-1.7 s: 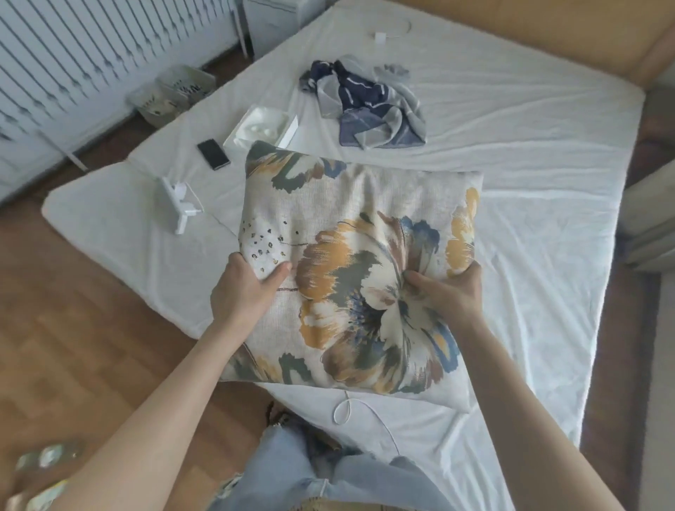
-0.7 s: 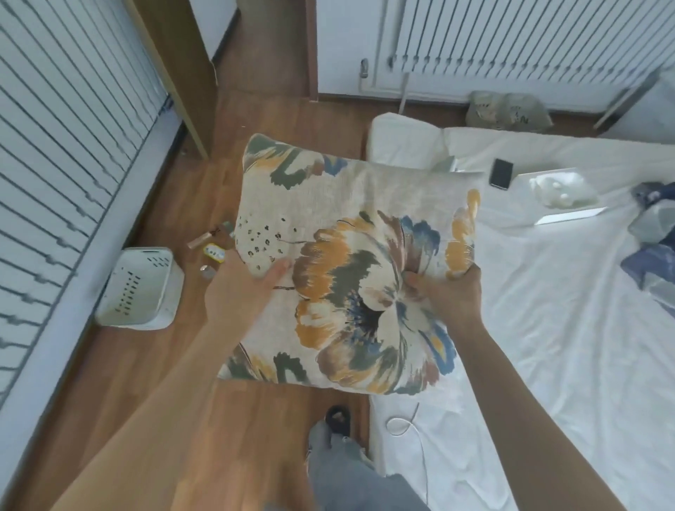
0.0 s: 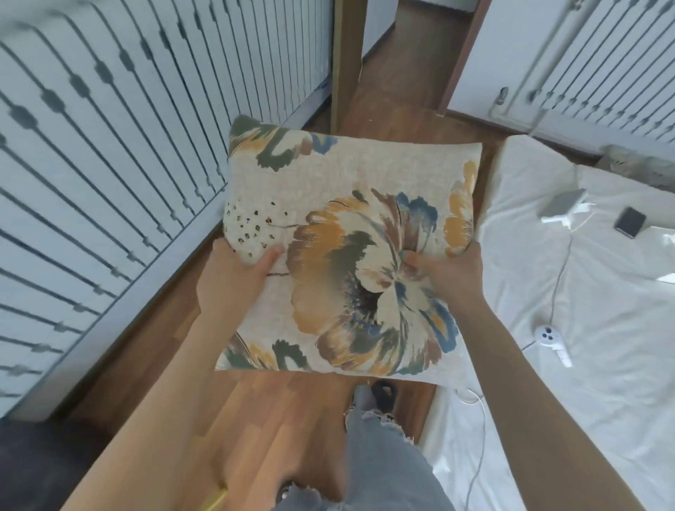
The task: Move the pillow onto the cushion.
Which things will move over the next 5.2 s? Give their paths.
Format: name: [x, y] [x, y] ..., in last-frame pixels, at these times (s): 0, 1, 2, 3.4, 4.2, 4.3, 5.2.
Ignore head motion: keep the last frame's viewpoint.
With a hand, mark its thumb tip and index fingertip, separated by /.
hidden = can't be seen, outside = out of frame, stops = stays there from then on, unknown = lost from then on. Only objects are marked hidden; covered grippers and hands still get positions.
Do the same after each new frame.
floral pillow: [350, 256] outside outside outside outside outside outside
left hand: [282, 242]/[235, 246] outside outside outside outside outside outside
right hand: [403, 251]/[452, 236] outside/[14, 386] outside outside outside outside outside

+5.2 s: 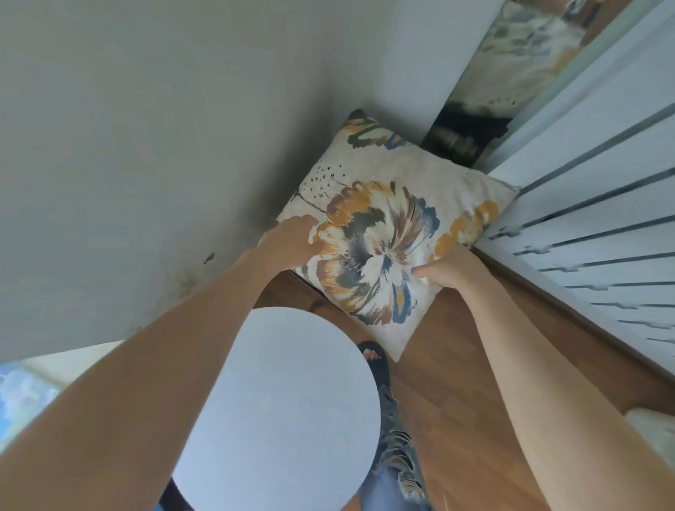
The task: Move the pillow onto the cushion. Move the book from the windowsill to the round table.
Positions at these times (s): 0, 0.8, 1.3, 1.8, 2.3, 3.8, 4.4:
floral pillow: [385, 232] [381, 206] stops
left hand: [324, 240]/[316, 218] [197, 340]/[204, 267] outside unknown
right hand: [417, 269]/[442, 255] [364, 336]/[377, 235] outside/[234, 398] unknown

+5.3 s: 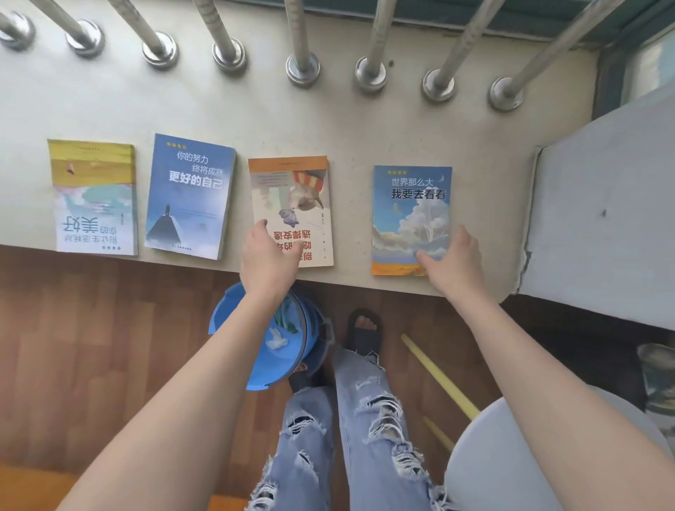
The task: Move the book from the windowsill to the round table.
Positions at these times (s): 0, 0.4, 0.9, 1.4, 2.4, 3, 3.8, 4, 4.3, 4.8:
orange and cream book: [292, 211] [292, 211] [290, 211] [292, 211] [338, 251] [446, 337] [562, 438] [570, 451] [574, 457] [565, 450]
blue book with clouds: [411, 220] [411, 220] [410, 219] [413, 223] [464, 293] [552, 408] outside outside outside outside
left hand: [300, 237]/[263, 219] [299, 237]/[256, 235] [300, 239]/[252, 238] [291, 236]/[266, 234] [314, 277]/[307, 272] [420, 364]/[407, 352] [543, 456]/[531, 439] [555, 467]/[544, 449] [562, 471]/[554, 455] [561, 472]/[564, 430]
right hand: [418, 251]/[456, 229] [411, 250]/[466, 235] [409, 249]/[450, 239] [407, 251]/[432, 247] [478, 329]/[481, 322] [561, 458]/[565, 447] outside outside outside outside

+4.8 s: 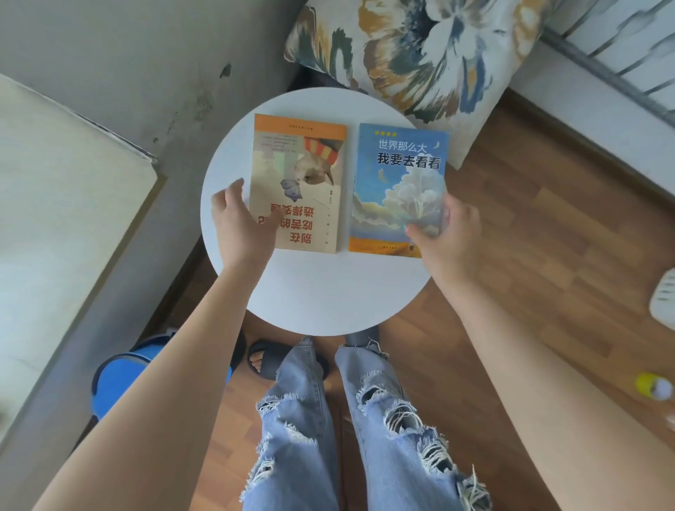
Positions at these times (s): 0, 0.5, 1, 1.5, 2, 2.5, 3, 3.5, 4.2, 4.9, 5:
orange and cream book: [297, 184] [297, 177] [300, 168] stops
blue book with clouds: [399, 191] [395, 183] [386, 174] [380, 180] stops
left hand: [278, 206]/[243, 183] [333, 231]/[304, 179] [319, 219]/[292, 169] [219, 288]/[180, 252] outside outside outside outside outside outside outside
right hand: [406, 226]/[429, 206] [376, 233]/[402, 186] [369, 222]/[395, 173] [292, 260]/[293, 216] outside outside outside outside outside outside outside

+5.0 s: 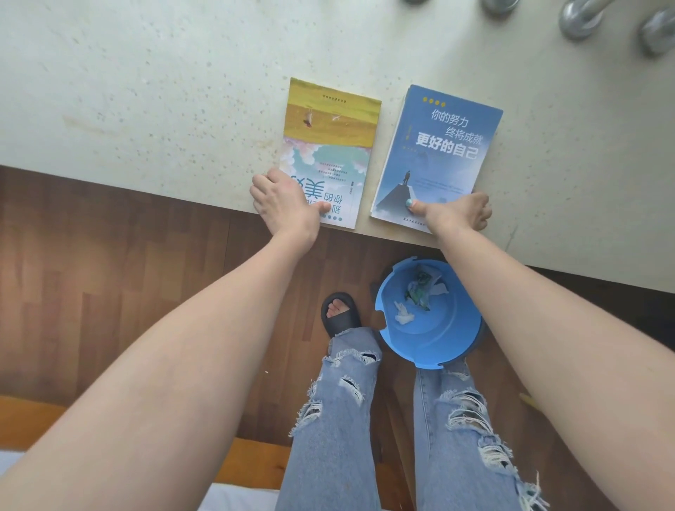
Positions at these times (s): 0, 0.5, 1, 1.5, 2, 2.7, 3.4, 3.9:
yellow and pale blue book: [328, 153] [333, 154] [353, 168] [527, 225] outside outside outside outside
blue books with mountain peak cover: [437, 160] [438, 158] [494, 175] outside outside outside outside outside
left hand: [327, 198]/[275, 178] [326, 193]/[291, 182] [320, 201]/[327, 199] [492, 258]/[503, 260] [674, 363]/outside outside outside outside
right hand: [409, 198]/[465, 201] [413, 193]/[454, 190] [492, 211]/[506, 199] outside outside outside outside outside

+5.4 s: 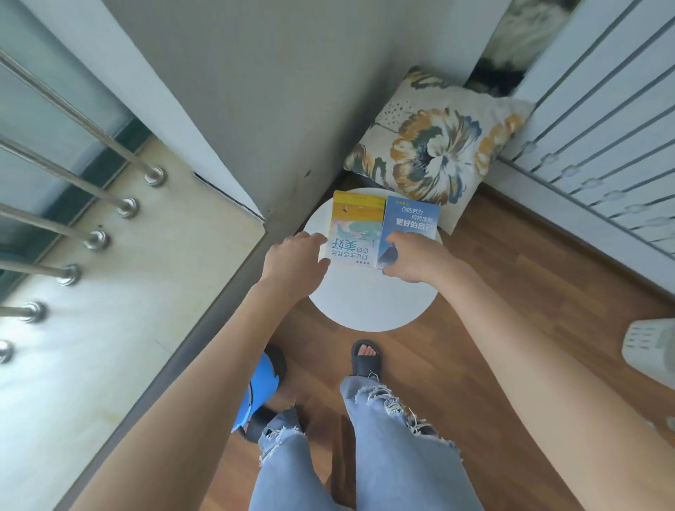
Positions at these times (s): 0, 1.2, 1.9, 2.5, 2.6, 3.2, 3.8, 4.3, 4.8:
yellow and pale blue book: [355, 229] [355, 229] [355, 229] [355, 229] [355, 229] [355, 229] [355, 229] [344, 219] [340, 216]
blue books with mountain peak cover: [408, 230] [408, 230] [408, 230] [408, 230] [408, 230] [408, 230] [408, 230] [395, 234] [393, 226]
white round table: [371, 261] [371, 261] [371, 261] [371, 261] [371, 261] [371, 261] [369, 256] [353, 252] [353, 249]
left hand: [326, 252]/[322, 230] [326, 196]/[317, 169] [379, 179]/[371, 149] [333, 192]/[330, 173] [328, 200]/[324, 185] [331, 224]/[312, 208] [330, 220]/[301, 230] [321, 208]/[292, 215] [317, 208]/[287, 219]
right hand: [385, 268]/[391, 244] [454, 215]/[463, 162] [509, 219]/[531, 179] [461, 244]/[488, 233] [451, 249]/[476, 241] [429, 257]/[463, 261] [413, 256]/[423, 254] [392, 259]/[403, 266] [396, 254]/[404, 250]

